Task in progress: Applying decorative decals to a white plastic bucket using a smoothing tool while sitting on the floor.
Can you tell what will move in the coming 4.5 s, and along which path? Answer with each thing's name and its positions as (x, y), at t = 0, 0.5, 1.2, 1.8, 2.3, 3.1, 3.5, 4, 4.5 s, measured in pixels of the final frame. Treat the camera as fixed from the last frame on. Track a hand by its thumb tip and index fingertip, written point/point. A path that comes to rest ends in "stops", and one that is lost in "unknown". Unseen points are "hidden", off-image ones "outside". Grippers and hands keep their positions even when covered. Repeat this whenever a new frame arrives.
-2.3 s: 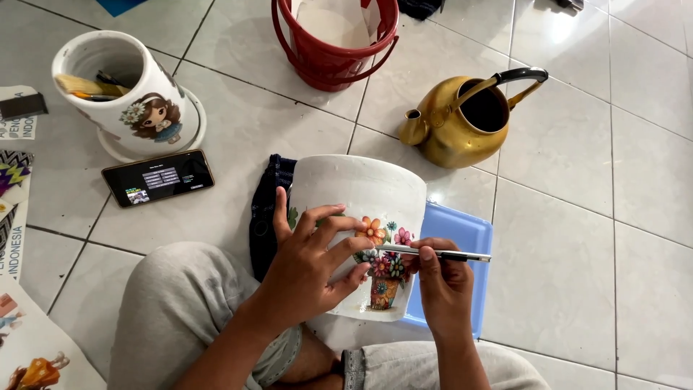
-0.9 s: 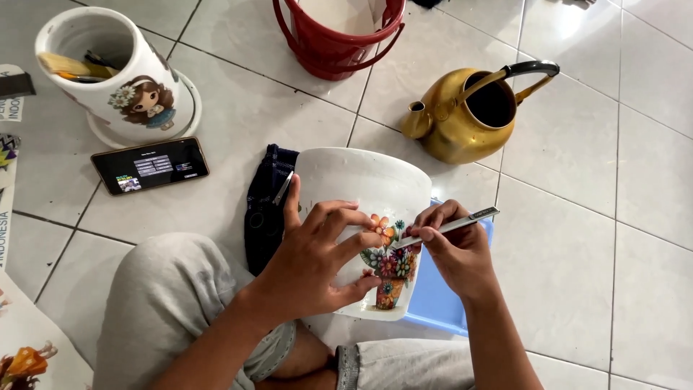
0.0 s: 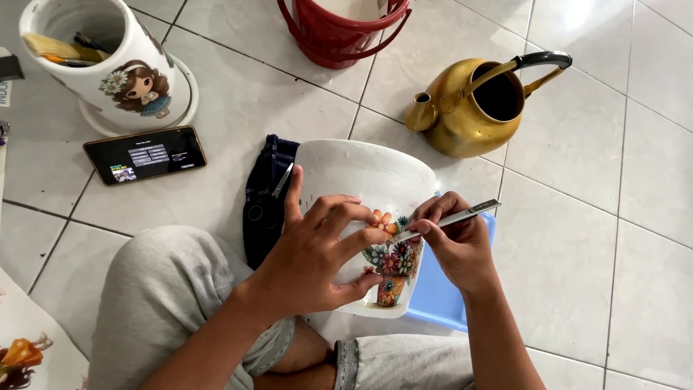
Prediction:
white bucket with flower decals: (363, 225) (363, 225) (362, 226) (362, 226) (363, 228) (362, 250) (374, 255) (374, 252) (386, 261)
silver craft knife: (446, 221) (446, 223) (446, 223) (446, 223) (446, 226) (463, 231) (523, 234) (552, 250) (541, 253)
left hand: (378, 272)/(384, 237) (377, 271)/(382, 237) (375, 272)/(381, 238) (374, 273)/(380, 238) (375, 275)/(382, 240) (411, 271)/(405, 248) (405, 298)/(404, 265) (408, 346)/(428, 303) (424, 346)/(440, 304)
right hand: (421, 226)/(432, 222) (423, 228)/(434, 224) (421, 229)/(433, 225) (419, 228)/(434, 225) (420, 230)/(433, 227) (463, 222)/(464, 224) (529, 223)/(525, 226) (560, 240)/(551, 236) (541, 241)/(532, 240)

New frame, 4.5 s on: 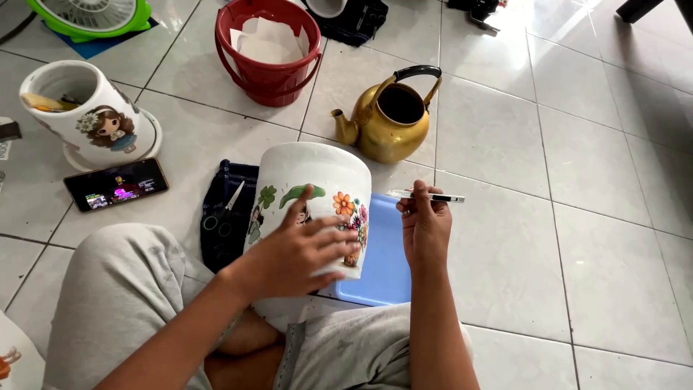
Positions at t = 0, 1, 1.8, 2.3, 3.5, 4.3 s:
white bucket with flower decals: (310, 210) (298, 206) (294, 196) (305, 204) (303, 194) (302, 191)
silver craft knife: (429, 196) (375, 229) (363, 233) (377, 227) (358, 236) (360, 228)
left hand: (346, 269)/(355, 238) (313, 195)/(298, 136) (308, 201)/(293, 132) (316, 131)/(304, 142) (310, 251)/(315, 202) (314, 256)/(316, 195)
right hand: (425, 186)/(423, 189) (368, 224)/(364, 219) (353, 227)/(354, 229) (378, 221)/(370, 221) (347, 234)/(345, 211) (350, 224)/(348, 205)

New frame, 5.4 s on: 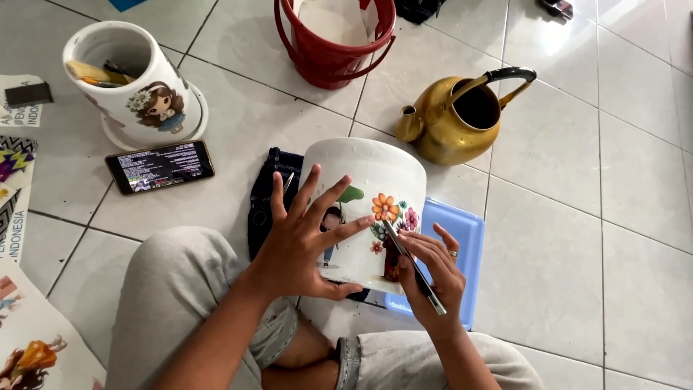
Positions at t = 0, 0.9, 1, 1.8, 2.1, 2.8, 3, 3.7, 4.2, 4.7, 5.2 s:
silver craft knife: (415, 268) (414, 267) (416, 269) (425, 262) (422, 261) (415, 266) (417, 266) (426, 246) (426, 244) (429, 239) (432, 237)
left hand: (360, 286)/(372, 220) (355, 289)/(368, 223) (355, 289)/(368, 223) (354, 289)/(369, 222) (353, 289)/(368, 222) (351, 290)/(366, 223) (351, 289)/(366, 222) stops
right hand: (398, 259)/(399, 242) (396, 261)/(397, 243) (398, 260)/(401, 243) (406, 258)/(408, 241) (403, 259)/(406, 240) (396, 263)/(400, 244) (396, 264)/(402, 246) (410, 249)/(408, 232) (414, 248)/(409, 232) stops

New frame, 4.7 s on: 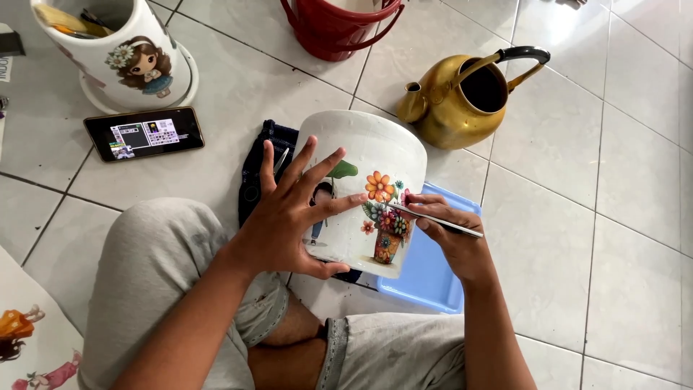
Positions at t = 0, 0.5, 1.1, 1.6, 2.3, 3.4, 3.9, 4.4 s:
white bucket with flower decals: (358, 192) (361, 196) (364, 196) (362, 194) (362, 197) (352, 217) (346, 204) (353, 197)
silver craft knife: (433, 220) (437, 217) (445, 212) (439, 212) (439, 211) (440, 289) (437, 223) (441, 201)
left hand: (345, 267)/(365, 199) (343, 269)/(365, 202) (345, 270)/(367, 205) (348, 273)/(368, 205) (348, 275)/(368, 207) (345, 293)/(363, 225) (350, 286)/(355, 213) (350, 283)/(361, 210)
right hand: (419, 225)/(413, 208) (421, 225)/(413, 210) (432, 211)/(431, 206) (423, 213)/(423, 209) (426, 209)/(425, 208) (421, 272)/(424, 255) (419, 220)/(415, 216) (410, 205)/(420, 204)

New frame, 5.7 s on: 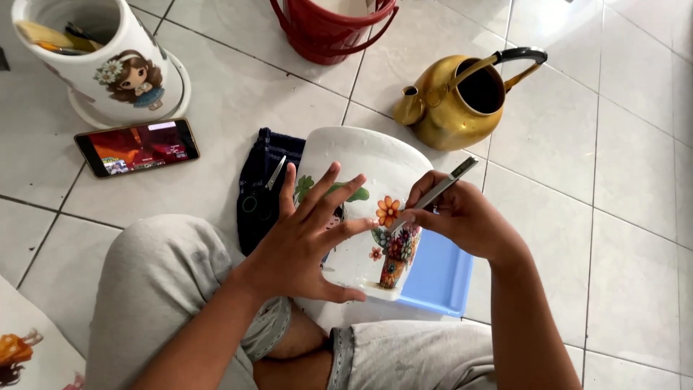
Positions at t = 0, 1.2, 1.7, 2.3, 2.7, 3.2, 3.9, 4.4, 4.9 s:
white bucket with flower decals: (363, 211) (358, 212) (355, 217) stops
silver craft knife: (433, 194) (418, 182) (438, 205) (441, 224) (440, 245) (430, 253) (429, 262) (405, 288) (409, 288)
left hand: (362, 298)/(371, 227) (359, 297)/(369, 226) (358, 301)/(367, 231) (358, 310)/(366, 235) (353, 308)/(362, 237) (352, 305)/(360, 233) stops
right hand: (410, 220)/(413, 208) (401, 207)/(402, 197) (412, 217)/(413, 211) (420, 224)/(419, 223) (416, 238)/(416, 237) (414, 247)/(412, 250) (408, 251)/(410, 259) (383, 265)/(394, 283) (384, 267)/(397, 284)

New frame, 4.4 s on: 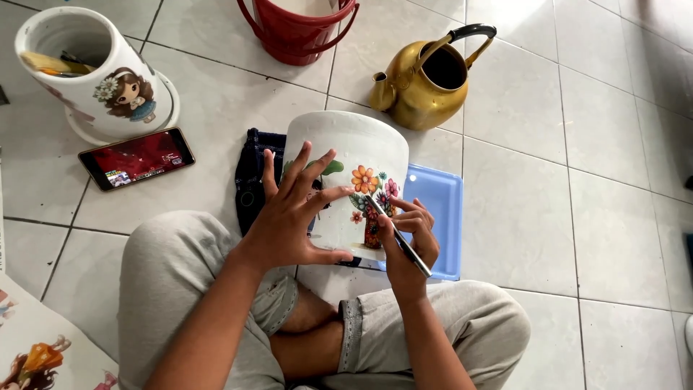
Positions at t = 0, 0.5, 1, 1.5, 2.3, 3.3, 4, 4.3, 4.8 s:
right hand: (377, 221)/(388, 234) (378, 222)/(390, 234) (378, 222)/(390, 233) (378, 220)/(388, 231) (380, 220)/(386, 211) (373, 220)/(380, 210) stops

